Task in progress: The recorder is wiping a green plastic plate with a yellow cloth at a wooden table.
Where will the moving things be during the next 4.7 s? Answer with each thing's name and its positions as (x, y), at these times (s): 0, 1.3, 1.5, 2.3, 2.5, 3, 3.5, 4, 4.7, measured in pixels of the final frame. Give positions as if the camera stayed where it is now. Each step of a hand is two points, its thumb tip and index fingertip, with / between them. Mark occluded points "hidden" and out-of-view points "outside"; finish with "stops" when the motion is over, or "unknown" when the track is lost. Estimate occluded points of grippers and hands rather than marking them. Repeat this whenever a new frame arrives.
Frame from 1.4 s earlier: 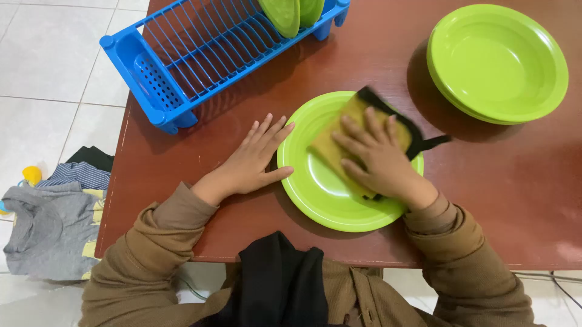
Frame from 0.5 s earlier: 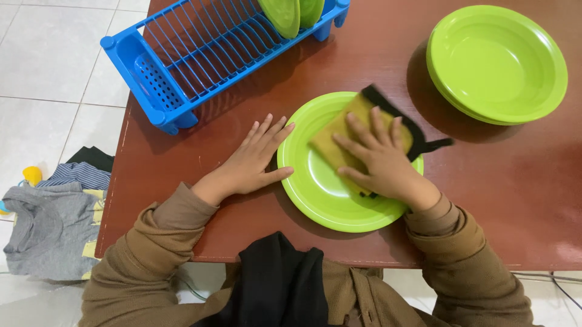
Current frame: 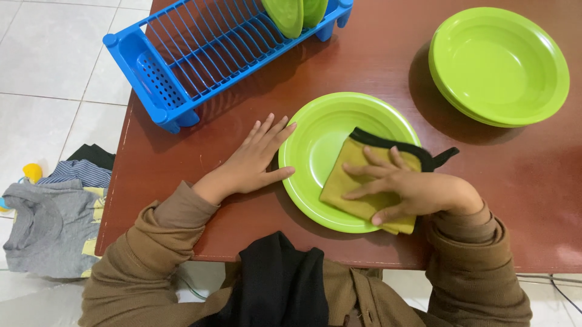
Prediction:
yellow cloth with black trim: (376, 180) (357, 147) (380, 142) (373, 143) (346, 174) (375, 135) (362, 141) (342, 177) (353, 165)
left hand: (293, 173)/(293, 125) (293, 173)/(293, 124) (293, 173)/(293, 123) (293, 173)/(293, 124) (293, 173)/(293, 124) (293, 173)/(293, 124) (293, 173)/(293, 125) (292, 189)/(294, 125) (294, 188)/(295, 124)
right hand: (374, 226)/(340, 197) (335, 179)/(328, 139) (351, 177)/(349, 135) (349, 183)/(340, 146) (340, 216)/(316, 192) (351, 170)/(346, 135) (347, 173)/(337, 139) (350, 221)/(322, 197) (339, 186)/(331, 167)

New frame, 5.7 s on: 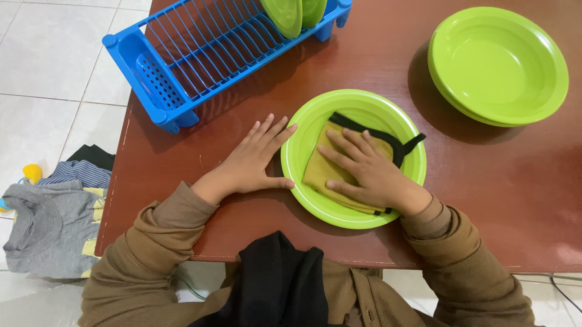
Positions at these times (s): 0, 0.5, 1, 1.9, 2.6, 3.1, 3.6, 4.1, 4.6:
yellow cloth with black trim: (353, 163) (357, 165) (386, 143) (387, 148) (367, 163) (351, 180) (362, 172) (383, 152) (391, 140)
right hand: (329, 187)/(319, 146) (330, 190)/(327, 143) (355, 154)/(363, 116) (351, 160)/(365, 117) (337, 177)/(343, 133) (327, 204)/(310, 164) (350, 210)/(320, 185) (349, 174)/(354, 133) (354, 165)/(361, 122)

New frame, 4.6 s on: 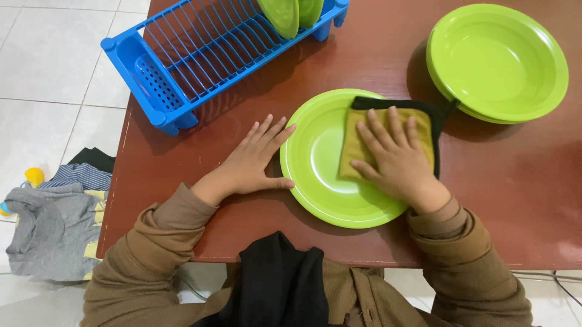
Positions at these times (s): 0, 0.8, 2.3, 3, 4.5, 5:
yellow cloth with black trim: (391, 140) (380, 138) (372, 136) (372, 127) (343, 148) (366, 140)
left hand: (294, 188)/(294, 126) (293, 189)/(293, 125) (295, 185)/(296, 130) (293, 175)/(293, 126) stops
right hand: (354, 165)/(361, 122) (348, 161)/(348, 123) (368, 155)/(361, 156) (364, 157)/(356, 147) (343, 177)/(336, 167) (354, 150)/(361, 150)

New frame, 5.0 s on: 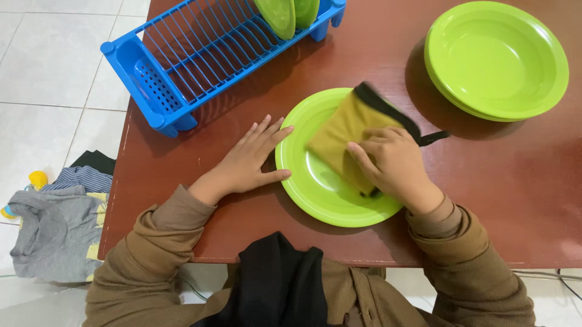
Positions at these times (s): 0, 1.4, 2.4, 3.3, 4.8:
yellow cloth with black trim: (364, 139) (339, 154) (374, 127) (337, 157) (379, 127)
right hand: (352, 150)/(360, 150) (321, 187)/(305, 160) (349, 160)/(342, 133) (330, 190)/(310, 173) (351, 163)/(345, 130)

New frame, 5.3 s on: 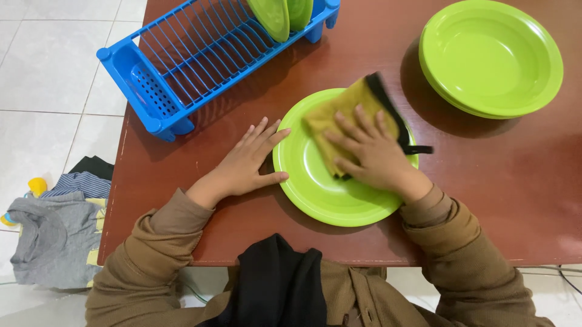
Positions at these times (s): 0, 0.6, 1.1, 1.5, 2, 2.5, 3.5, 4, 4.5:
yellow cloth with black trim: (356, 126) (338, 155) (367, 127) (356, 139) (357, 137) (359, 135) (378, 130) (340, 160) (376, 130)
right hand: (339, 164)/(328, 131) (333, 196)/(311, 173) (353, 153)/(345, 130) (343, 164)/(329, 144) (341, 159)/(332, 134) (337, 159)/(331, 126) (349, 156)/(360, 109) (326, 195)/(311, 154) (349, 153)/(352, 113)

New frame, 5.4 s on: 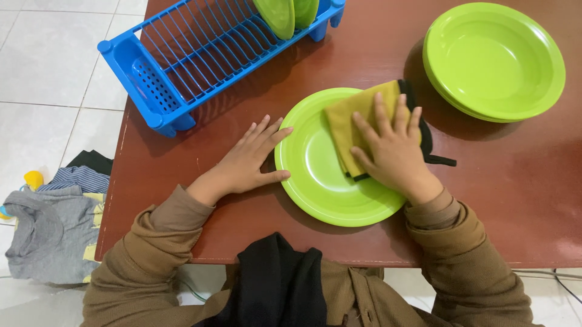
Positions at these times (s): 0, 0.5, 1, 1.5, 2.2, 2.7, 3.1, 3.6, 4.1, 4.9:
yellow cloth with black trim: (377, 129) (355, 142) (340, 160) (350, 163) (340, 152) (350, 137) (344, 139) (346, 154) (342, 165) (338, 174)
right hand: (353, 150)/(356, 113) (338, 167)/(335, 129) (328, 196)/(312, 158) (341, 198)/(325, 157) (327, 195)/(308, 166) (330, 175)/(319, 143) (330, 165)/(317, 145) (329, 167)/(323, 149) (323, 189)/(309, 153) (326, 205)/(307, 162)

